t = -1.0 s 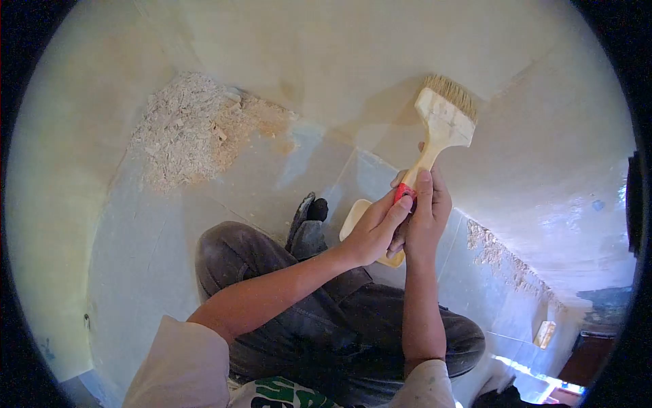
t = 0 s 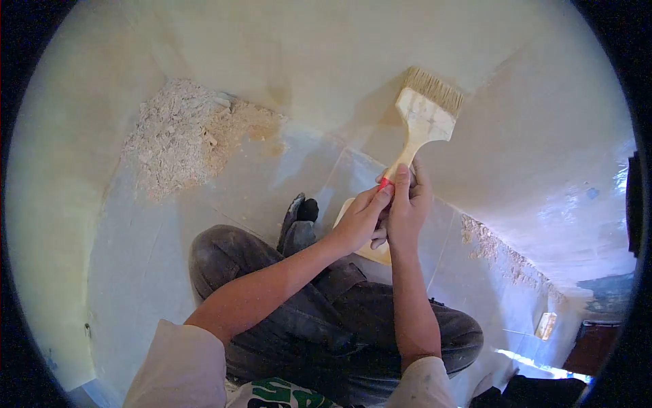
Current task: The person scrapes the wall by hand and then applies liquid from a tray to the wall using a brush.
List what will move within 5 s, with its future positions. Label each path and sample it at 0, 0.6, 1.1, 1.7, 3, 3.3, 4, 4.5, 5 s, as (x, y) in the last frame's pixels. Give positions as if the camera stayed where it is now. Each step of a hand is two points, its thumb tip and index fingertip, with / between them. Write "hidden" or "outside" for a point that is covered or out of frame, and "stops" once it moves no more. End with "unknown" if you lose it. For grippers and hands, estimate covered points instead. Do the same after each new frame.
wide paint brush with red-tipped handle: (421, 126) (410, 142) (409, 144) (443, 215) (440, 123) (421, 136) (422, 122) (435, 156) (418, 129)
left hand: (387, 185)/(399, 205) (379, 193)/(388, 217) (382, 197)/(390, 213) (426, 283)/(410, 287) (400, 196)/(399, 208) (391, 203)/(392, 219) (385, 192)/(380, 203) (403, 229)/(391, 245) (388, 193)/(378, 213)
right hand: (402, 167)/(408, 152) (391, 176)/(394, 163) (392, 182)/(395, 170) (424, 245)/(453, 224) (439, 138)/(416, 154) (422, 151)/(402, 166) (419, 136)/(398, 152) (432, 173)/(413, 193) (415, 139)/(396, 156)

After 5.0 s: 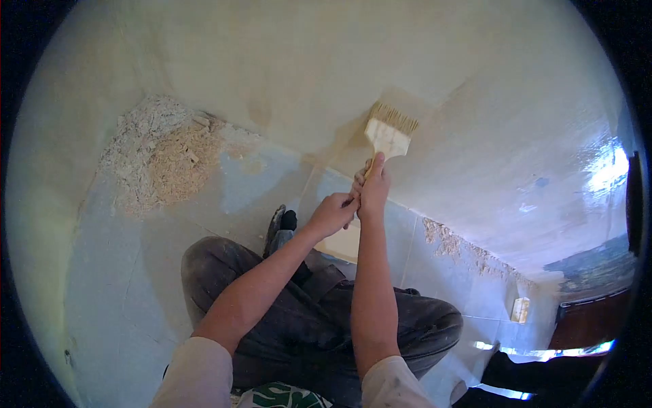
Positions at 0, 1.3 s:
wide paint brush with red-tipped handle: (385, 145) (412, 141)
left hand: (361, 199)/(354, 216) (382, 205)/(374, 220)
right hand: (383, 153)/(367, 168) (408, 155)/(391, 170)

